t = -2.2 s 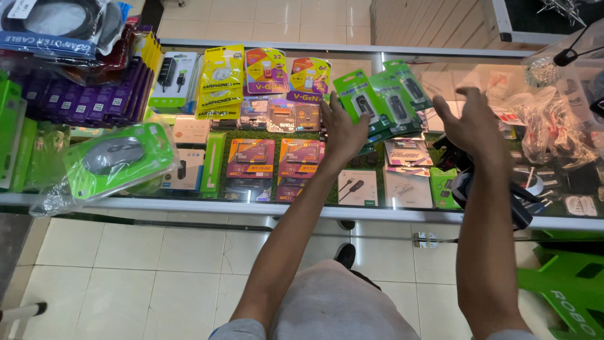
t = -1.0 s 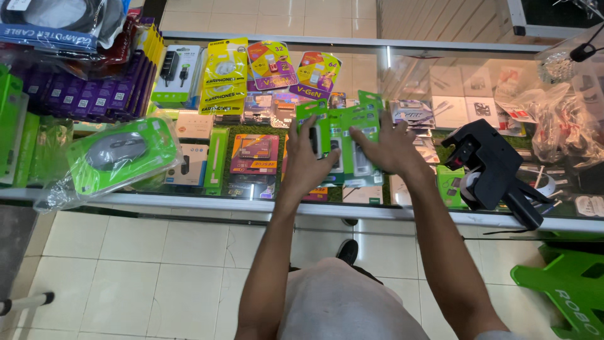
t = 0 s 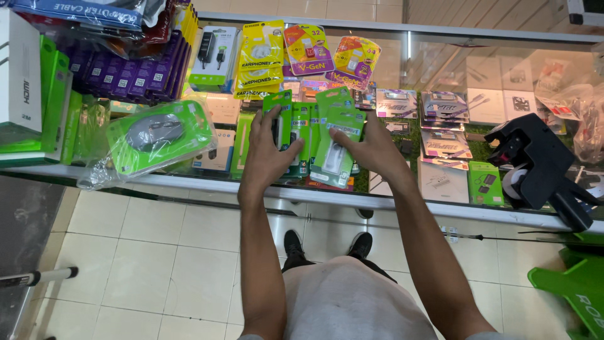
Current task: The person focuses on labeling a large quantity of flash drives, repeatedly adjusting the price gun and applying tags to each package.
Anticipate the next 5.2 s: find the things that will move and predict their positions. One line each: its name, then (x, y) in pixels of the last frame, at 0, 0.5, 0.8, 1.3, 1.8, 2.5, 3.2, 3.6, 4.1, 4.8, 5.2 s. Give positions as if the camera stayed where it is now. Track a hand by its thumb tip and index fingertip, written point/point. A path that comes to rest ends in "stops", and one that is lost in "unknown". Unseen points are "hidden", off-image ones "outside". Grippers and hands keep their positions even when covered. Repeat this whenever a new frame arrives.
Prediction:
green flash drive pack: (300, 140) (309, 136) (313, 136) (321, 142) stops
green flash drive pack: hidden hidden hidden hidden hidden (298, 141) (293, 139) (293, 139) (295, 132) (277, 127) (268, 131)
green flash drive pack: (277, 123) (277, 125) (285, 125) (294, 128) (283, 129) (282, 128) (277, 122) (279, 126) (271, 123) (254, 120) (237, 124)
green flash drive pack: (336, 148) (353, 147) (351, 150) (362, 152) (367, 153) (389, 150) (384, 153) (373, 152) (373, 152) (360, 149) (363, 149)
green flash drive pack: hidden hidden hidden hidden (353, 134) (377, 134) (369, 132) (361, 134) (361, 134) hidden hidden
left hand: (302, 139)/(278, 104) (319, 142)/(279, 106) (315, 137)/(279, 105) (314, 134)/(279, 109) (307, 137)/(273, 115) (303, 143)/(272, 116) (304, 148)/(263, 114) (325, 145)/(267, 117) (302, 143)/(267, 116) (279, 136)/(274, 117) (306, 140)/(305, 119)
right hand: (329, 129)/(352, 124) (352, 125)/(364, 130) (343, 129)/(361, 130) (363, 134)/(382, 122) (366, 135)/(381, 123) (400, 132)/(402, 125) (383, 138)/(387, 127) (364, 137)/(373, 123) (365, 136)/(377, 121) (352, 132)/(365, 119) (356, 134)/(368, 121)

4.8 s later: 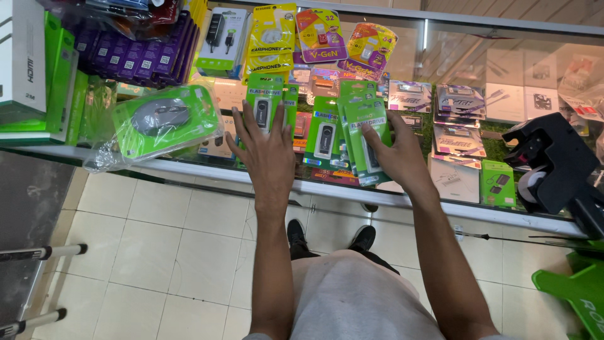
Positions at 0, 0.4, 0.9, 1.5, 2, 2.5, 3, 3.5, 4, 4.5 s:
green flash drive pack: (326, 133) (326, 133) (327, 130) (325, 133) (325, 133) (322, 133) (307, 127) stops
green flash drive pack: (262, 108) (244, 111) (244, 111) (266, 115) (263, 104) (249, 108) stops
green flash drive pack: (371, 143) (374, 142) (385, 147) (393, 153) (389, 149) (385, 145) (386, 145) (405, 155) (404, 152) (436, 140)
green flash drive pack: hidden hidden (374, 125) (378, 120) (377, 112) (368, 114) (368, 106) (392, 113) (395, 112) (424, 118)
green flash drive pack: hidden hidden (382, 98) (392, 95) (395, 84) (387, 87) (392, 77) (414, 91) (419, 93) (437, 83)
green flash drive pack: (350, 139) (350, 139) (350, 139) (350, 139) (350, 139) (350, 139) (350, 139) (381, 131) (398, 117) (421, 121)
left hand: (287, 126)/(283, 105) (315, 131)/(315, 109) (335, 149)/(321, 116) (270, 137)/(251, 107) (317, 144)/(304, 124) (333, 143)/(331, 124) (313, 136)/(308, 119) (375, 138)/(372, 117) (395, 120)/(374, 102) (423, 127)/(403, 104)
right hand: (364, 124)/(377, 111) (367, 126)/(380, 113) (387, 133)/(401, 115) (381, 134)/(395, 114) (382, 128)/(395, 108) (370, 130)/(379, 107) (375, 122)/(383, 106) (403, 126)/(413, 110) (405, 122)/(418, 102) (423, 109)/(447, 92)

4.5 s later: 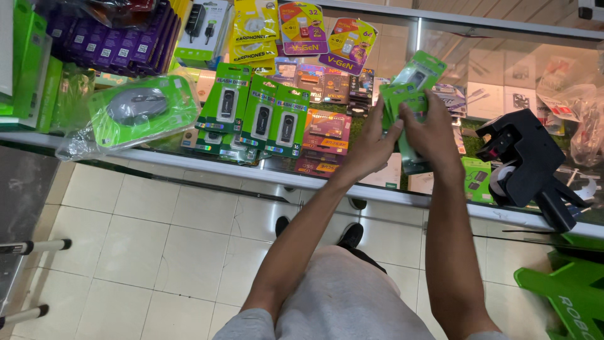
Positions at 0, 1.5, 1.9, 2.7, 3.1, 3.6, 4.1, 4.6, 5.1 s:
yellow and purple V-Gen 64 pack: (349, 45) (349, 45) (349, 45) (353, 43) (337, 25) (291, 34) (302, 39) stops
yellow and purple V-Gen 32 pack: (303, 29) (303, 29) (303, 29) (293, 26) (278, 13) (278, 13) (278, 13) (278, 13) (283, 2)
green flash drive pack: (288, 122) (333, 126) (367, 126) stops
green flash drive pack: (261, 114) (307, 117) (338, 116) stops
green flash drive pack: (226, 98) (286, 106) (313, 104) stops
green flash drive pack: (240, 145) (306, 160) (328, 155) stops
green flash drive pack: (413, 135) (444, 127) stops
green flash drive pack: (401, 113) (420, 111) stops
green flash drive pack: (415, 79) (424, 69) stops
left hand: (396, 121)/(380, 99) (306, 110)/(281, 94) (325, 58)/(308, 36) (314, 60)/(300, 17) (298, 65)/(269, 19) (283, 67)/(262, 28) (285, 72)/(286, 34) (288, 74)/(293, 40) (289, 79)/(301, 41)
right hand: (398, 104)/(423, 88) (297, 138)/(319, 108) (336, 91)/(352, 70) (340, 53)/(358, 39) (336, 30)/(347, 19) (286, 45)/(297, 25) (302, 58)/(309, 30) (304, 51)/(314, 26) (312, 7)/outside

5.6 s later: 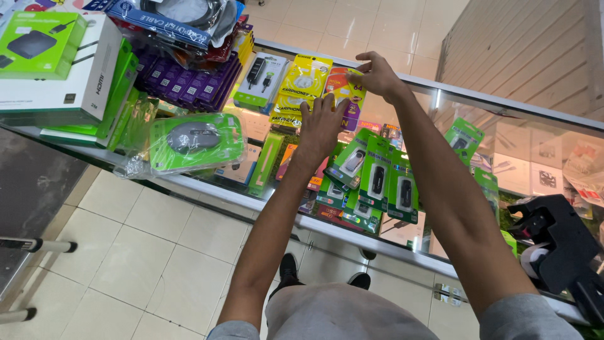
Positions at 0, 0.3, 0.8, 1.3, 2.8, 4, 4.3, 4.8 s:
yellow and purple V-Gen 64 pack: (343, 100) (345, 101) (353, 104) (350, 104) (355, 104) (342, 108) stops
yellow and purple V-Gen 32 pack: (345, 77) (346, 77) (351, 76) (347, 75) (350, 78) (362, 87) stops
left hand: (333, 131)/(346, 99) (331, 129)/(347, 99) (346, 134)/(356, 104) (348, 132)/(350, 99) (352, 136)/(350, 89) (358, 144)/(357, 112) (371, 171)/(363, 143) (391, 193)/(379, 158)
right hand: (347, 73)/(356, 60) (351, 65)/(356, 68) (358, 69)/(360, 70) (353, 72)/(352, 64) (348, 75)/(352, 70) (375, 135)/(376, 102) (385, 208)/(388, 165) (390, 235)/(400, 161)

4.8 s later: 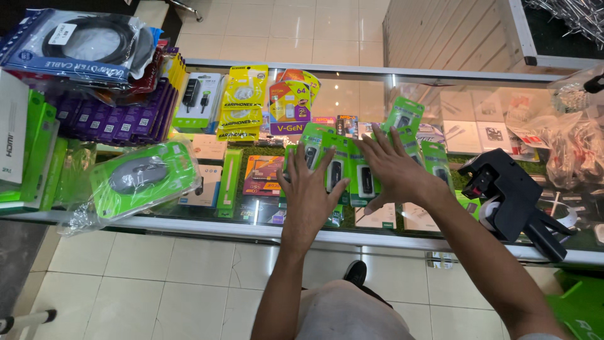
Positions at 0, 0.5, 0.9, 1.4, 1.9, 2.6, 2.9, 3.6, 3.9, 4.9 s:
yellow and purple V-Gen 32 pack: (303, 83) (303, 83) (303, 83) (303, 83) (303, 83) (301, 84) (296, 76) (287, 79) (285, 81) hidden
green flash drive pack: (364, 174) (370, 170) (360, 168) (345, 174) (365, 173) (363, 176) (363, 176) (363, 176) (363, 176) (359, 168)
green flash drive pack: (335, 170) (336, 171) (325, 173) (307, 181) (334, 187) (333, 186) (333, 186) (333, 186) (333, 186) (310, 178)
green flash drive pack: (311, 151) (308, 155) (296, 159) (291, 154) (306, 165) (303, 166) (303, 166) (303, 166) (303, 166) (283, 160)
left hand: (350, 179)/(332, 148) (353, 207)/(328, 160) (333, 206)/(316, 164) (302, 217)/(305, 168) (346, 234)/(323, 169) (293, 137)/(282, 93) (297, 135)/(285, 89) (298, 130)/(285, 90) (318, 136)/(300, 103) (340, 187)/(320, 159)
right hand: (361, 220)/(355, 146) (361, 217)/(358, 138) (355, 214)/(352, 131) (341, 221)/(335, 143) (354, 207)/(349, 140) (310, 92)/(322, 67) (309, 84)/(312, 58) (309, 80)/(311, 63) (322, 113)/(316, 89) (351, 216)/(348, 137)

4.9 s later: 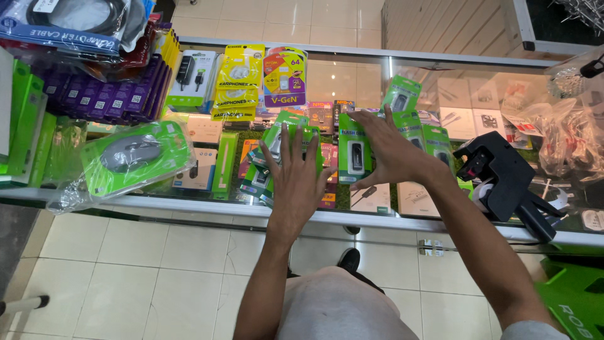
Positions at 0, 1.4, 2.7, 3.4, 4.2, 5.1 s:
black price gun: (505, 181) (505, 181) (505, 181) (503, 181) (527, 183) (445, 203)
green flash drive pack: (356, 149) (355, 169) (365, 168) stops
left hand: (337, 166)/(317, 139) (375, 178)/(360, 162) (413, 165)/(425, 145) (429, 175)/(436, 153) (446, 207)/(449, 176) (439, 268)/(423, 147)
right hand: (348, 196)/(346, 116) (370, 150)/(371, 124) (448, 181)/(487, 138) (469, 188)/(502, 126) (515, 172)/(527, 122) (449, 189)/(459, 150)

